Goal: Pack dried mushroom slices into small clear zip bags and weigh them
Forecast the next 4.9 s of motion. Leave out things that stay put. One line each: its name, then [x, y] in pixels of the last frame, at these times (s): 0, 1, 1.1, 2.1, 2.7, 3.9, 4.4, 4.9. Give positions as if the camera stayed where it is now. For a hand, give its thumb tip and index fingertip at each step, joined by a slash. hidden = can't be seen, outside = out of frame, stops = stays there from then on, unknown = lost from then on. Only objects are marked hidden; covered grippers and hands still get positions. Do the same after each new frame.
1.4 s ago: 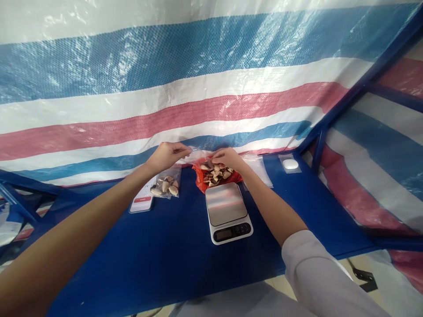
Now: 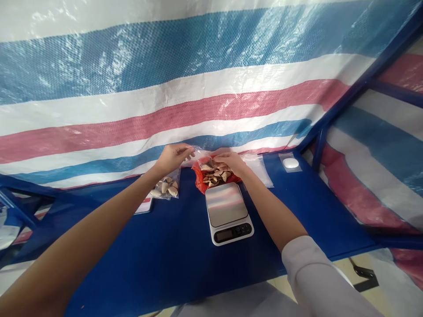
left hand: [196, 149]/[194, 156] [195, 146]/[193, 155] [194, 145]/[193, 154] [199, 152]/[195, 159] [195, 159]/[191, 162] [195, 153]/[193, 159] [197, 154]/[195, 159] [200, 154]/[201, 158]
right hand: [213, 160]/[213, 160] [216, 157]/[215, 159] [215, 158]/[215, 160] [213, 160]/[209, 160] [214, 160]/[211, 163] [216, 166]/[209, 160] [210, 164]/[208, 155] [204, 162]/[207, 167]

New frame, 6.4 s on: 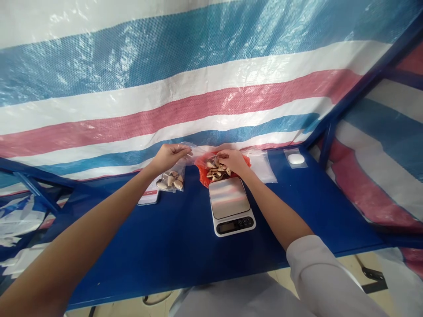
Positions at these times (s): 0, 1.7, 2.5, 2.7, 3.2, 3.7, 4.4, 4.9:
clear zip bag: [201, 155] [207, 165] [213, 181] [222, 181] [248, 180] [264, 174] [260, 164] [260, 164]
left hand: [194, 150]/[191, 155] [196, 157]/[196, 161] [218, 173]/[215, 175] [223, 169]/[221, 174] [247, 169]/[243, 170] [259, 159]/[256, 162] [269, 182]/[267, 181] [272, 183]/[269, 179]
right hand: [219, 159]/[215, 159] [221, 163]/[216, 161] [223, 169]/[221, 167] [231, 171]/[228, 164] [255, 167]/[252, 163] [270, 157]/[266, 154] [261, 150]/[259, 149] [266, 156]/[261, 152]

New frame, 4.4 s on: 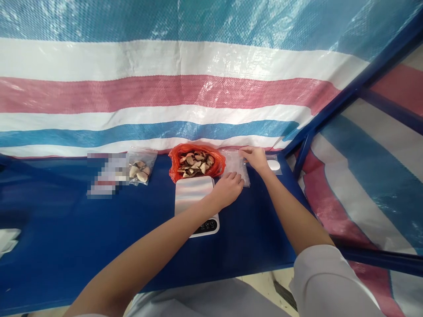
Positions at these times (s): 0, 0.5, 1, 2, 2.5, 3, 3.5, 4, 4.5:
left hand: [242, 187]/[240, 185] [244, 188]/[242, 184] [243, 193]/[239, 182] [203, 189]/[205, 183] [166, 198]/[168, 185] [171, 199]/[170, 183] [168, 199]/[170, 187] [145, 177]/[151, 168] [157, 178]/[159, 169]
right hand: [239, 152]/[238, 151] [242, 159]/[238, 155] [233, 168]/[229, 163] [231, 189]/[225, 185] [223, 194]/[220, 186] [223, 195]/[218, 185] [224, 194]/[219, 186] [224, 188]/[221, 180] [224, 189]/[221, 179]

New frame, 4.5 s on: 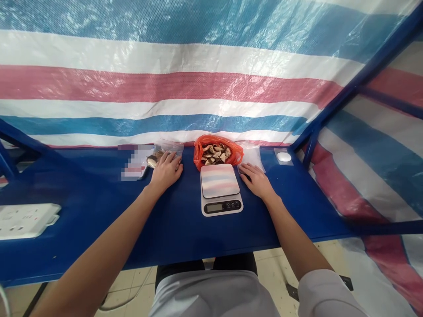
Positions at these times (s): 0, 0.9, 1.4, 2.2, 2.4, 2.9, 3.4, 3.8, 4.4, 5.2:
clear zip bag with mushroom slices: [169, 152] [172, 154] [196, 160] [204, 166] stops
left hand: [181, 164]/[182, 157] [182, 162]/[185, 159] [199, 168]/[199, 162] [197, 164]/[196, 160] [199, 163]/[200, 158] [207, 149]/[206, 156] [210, 144]/[207, 154] [212, 148]/[210, 153] [212, 150]/[210, 155] [212, 152]/[207, 157]
right hand: [242, 174]/[238, 167] [243, 174]/[239, 167] [234, 169]/[227, 161] [214, 157]/[213, 155] [210, 156]/[208, 154] [206, 147]/[204, 149] [207, 151]/[205, 152] [207, 154]/[207, 157] [210, 154]/[208, 157] [216, 153]/[216, 155]

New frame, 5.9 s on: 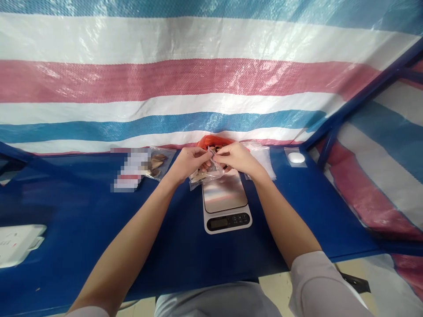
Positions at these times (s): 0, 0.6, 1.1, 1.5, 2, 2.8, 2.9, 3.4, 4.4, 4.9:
clear zip bag with mushroom slices: [206, 169] [205, 170] [208, 166] [209, 162] [214, 151] [206, 136] [205, 136] [199, 137] [216, 132] [212, 135]
left hand: [216, 155]/[212, 161] [199, 161]/[195, 162] [205, 176]/[211, 152] [205, 175]/[209, 162] [214, 161]/[214, 157] [202, 139]/[196, 134] [200, 139]/[195, 134] [189, 138]/[187, 134] [214, 131]/[209, 121] [209, 135]/[205, 128]
right hand: [213, 160]/[214, 165] [220, 159]/[221, 164] [219, 156]/[216, 158] [222, 152]/[219, 151] [225, 147]/[223, 146] [222, 131]/[223, 129] [220, 132]/[220, 128] [211, 133]/[210, 133] [226, 135]/[223, 133] [223, 137]/[220, 137]

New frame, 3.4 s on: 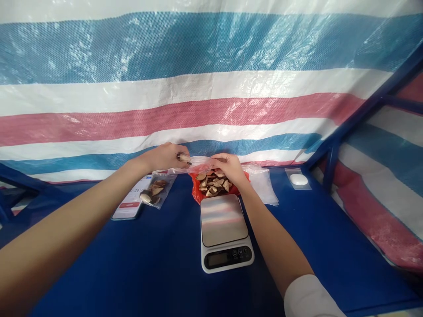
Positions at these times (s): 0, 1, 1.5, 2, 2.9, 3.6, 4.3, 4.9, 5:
clear zip bag with mushroom slices: [198, 165] [214, 159] [211, 162] [212, 164] [216, 160] [213, 161] [219, 159] [215, 159] [215, 158]
left hand: [188, 166]/[188, 162] [212, 159]/[208, 149] [208, 163]/[204, 155] [208, 162]/[205, 159] [213, 153]/[211, 147] [210, 152]/[206, 152] [215, 153]/[210, 155] [211, 152]/[209, 154] [210, 151]/[208, 153]
right hand: [210, 160]/[209, 159] [224, 161]/[222, 159] [222, 163]/[219, 163] unknown

